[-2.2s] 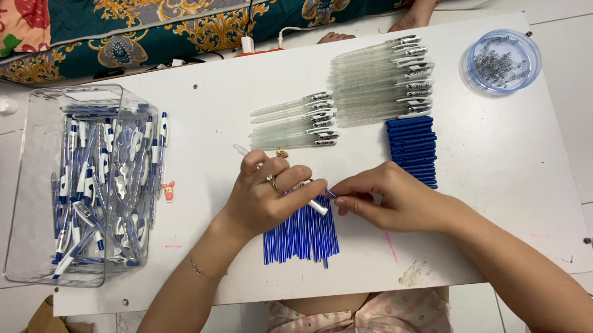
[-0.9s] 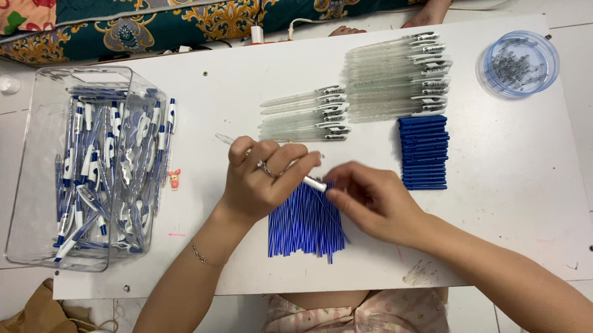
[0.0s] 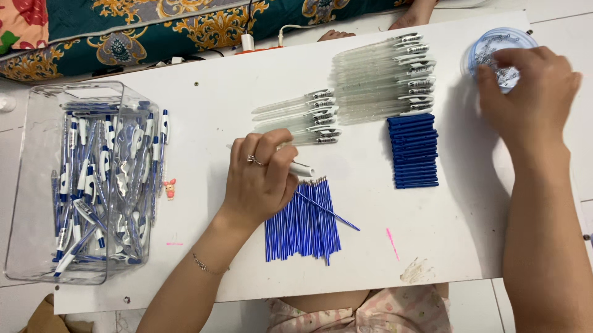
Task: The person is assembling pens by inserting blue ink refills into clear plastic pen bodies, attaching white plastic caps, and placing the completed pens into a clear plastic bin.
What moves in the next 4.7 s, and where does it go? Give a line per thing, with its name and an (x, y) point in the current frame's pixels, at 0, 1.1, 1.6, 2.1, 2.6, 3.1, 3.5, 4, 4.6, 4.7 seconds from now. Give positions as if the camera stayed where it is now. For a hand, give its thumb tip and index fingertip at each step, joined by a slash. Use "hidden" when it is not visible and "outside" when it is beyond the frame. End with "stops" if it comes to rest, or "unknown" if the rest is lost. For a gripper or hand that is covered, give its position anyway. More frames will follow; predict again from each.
clear pen barrel with white clip: (271, 160) (288, 83) (302, 89) (302, 91) (299, 89) (299, 89) (306, 90) stops
blue ink refill: (327, 211) (330, 217) (326, 215) (323, 214) (325, 218) (331, 223) hidden hidden hidden hidden
clear pen barrel with white clip: (154, 178) (154, 178) (154, 178) (154, 178) (154, 178) (154, 178) (154, 178) (154, 178) (161, 167) (162, 164)
left hand: (280, 165)/(290, 156) (296, 82)/(300, 79) (300, 82)/(311, 87) (302, 87)/(315, 88) (277, 81)/(279, 68) (280, 105)/(296, 106) (322, 77)/(326, 82) (280, 86)/(305, 80) (176, 190)/(167, 176) (178, 187)/(161, 165)
right hand: (484, 70)/(493, 59) (353, 246)/(348, 240) (352, 236)/(324, 226) (352, 236)/(325, 225) (340, 233)/(324, 223) (323, 239)/(318, 229) (325, 237)/(319, 226) (326, 231)/(319, 223) (325, 221)/(323, 219) (325, 221)/(323, 220)

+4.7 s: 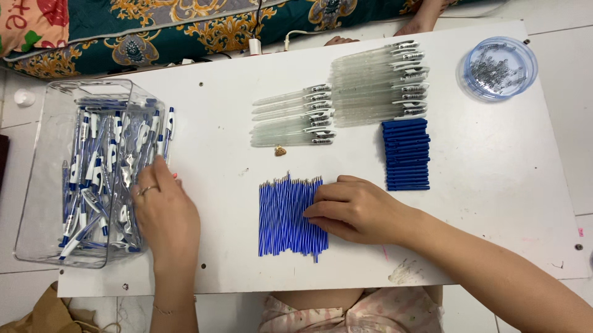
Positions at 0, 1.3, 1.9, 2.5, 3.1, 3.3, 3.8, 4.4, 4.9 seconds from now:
clear pen barrel with white clip: (158, 159) (296, 185) (310, 190) (301, 181) (306, 185) (307, 185) (308, 186) (306, 191) (300, 183)
dark blue pen plunger: (160, 138) hidden (350, 175) (402, 123) stops
blue ink refill: hidden hidden hidden (333, 167) (339, 173) (340, 173) (342, 175) (344, 182) (351, 162)
left hand: (173, 182)/(158, 161) (329, 173)/(341, 161) (333, 184)/(348, 177) (322, 178)/(334, 172) (326, 183)/(338, 179) (327, 183)/(339, 179) (327, 185)/(340, 181) (331, 191)/(345, 181) (324, 177)/(338, 168)
right hand: (309, 220)/(308, 218) (344, 168)/(342, 169) (357, 164)/(359, 171) (420, 132)/(422, 133) (427, 173)/(426, 179) (434, 172)/(432, 181) (434, 173)/(432, 181) (359, 197)/(350, 173) (367, 155)/(368, 151)

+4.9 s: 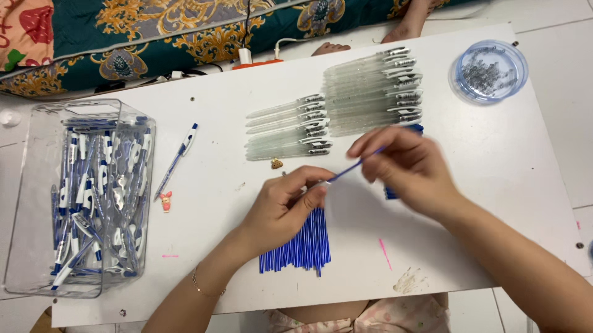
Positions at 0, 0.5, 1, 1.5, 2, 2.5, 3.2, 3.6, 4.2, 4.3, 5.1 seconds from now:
clear pen barrel with white clip: (301, 195) (263, 181) (250, 178) (269, 184) (258, 162) (249, 119) (275, 79) (277, 89) (289, 95) (288, 96) (284, 95)
blue ink refill: (350, 168) (319, 210) (311, 228) hidden hidden hidden hidden hidden hidden hidden hidden
left hand: (324, 185)/(337, 176) (297, 163)/(308, 152) (301, 166)/(314, 158) (320, 183)/(328, 190) (293, 162)/(292, 156) (265, 120)/(270, 111) (294, 75)/(283, 68) (293, 82)/(295, 81) (298, 86)/(304, 89) (298, 86)/(305, 89) (184, 144)/(176, 135)
right hand: (366, 161)/(367, 157) (319, 245)/(310, 247) (300, 259)/(299, 263) (349, 180)/(315, 182) (480, 70)/(479, 66) (497, 63)/(505, 46) (492, 63)/(501, 44) (489, 64)/(497, 45) (486, 67)/(494, 47) (486, 67)/(493, 47) (464, 76)/(470, 59)

